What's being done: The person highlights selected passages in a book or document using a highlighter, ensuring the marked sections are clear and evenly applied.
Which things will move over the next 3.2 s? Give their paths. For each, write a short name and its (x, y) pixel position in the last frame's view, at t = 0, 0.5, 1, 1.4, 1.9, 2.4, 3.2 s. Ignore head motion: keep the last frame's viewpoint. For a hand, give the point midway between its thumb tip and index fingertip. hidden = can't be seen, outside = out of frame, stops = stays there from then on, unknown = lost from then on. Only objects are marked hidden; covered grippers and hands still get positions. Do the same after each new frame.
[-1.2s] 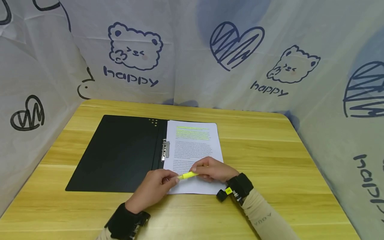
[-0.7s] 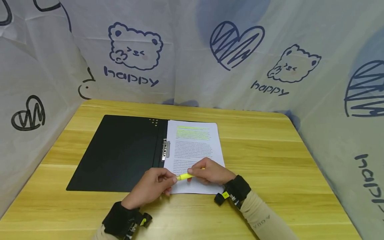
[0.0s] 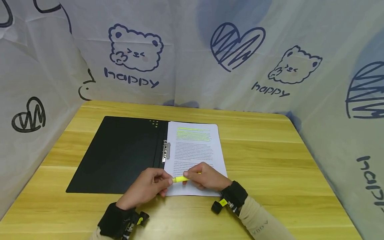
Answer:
yellow highlighter: (182, 179) (184, 184) (201, 158) (232, 142) (239, 144) stops
black folder cover: (122, 155) (122, 155) (122, 155) (122, 155) (123, 158) (134, 155) (166, 146)
left hand: (172, 178) (171, 181) (166, 168) (128, 158) (101, 176) unknown
right hand: (184, 176) (185, 181) (200, 160) (228, 143) (234, 144) (234, 142) (236, 139)

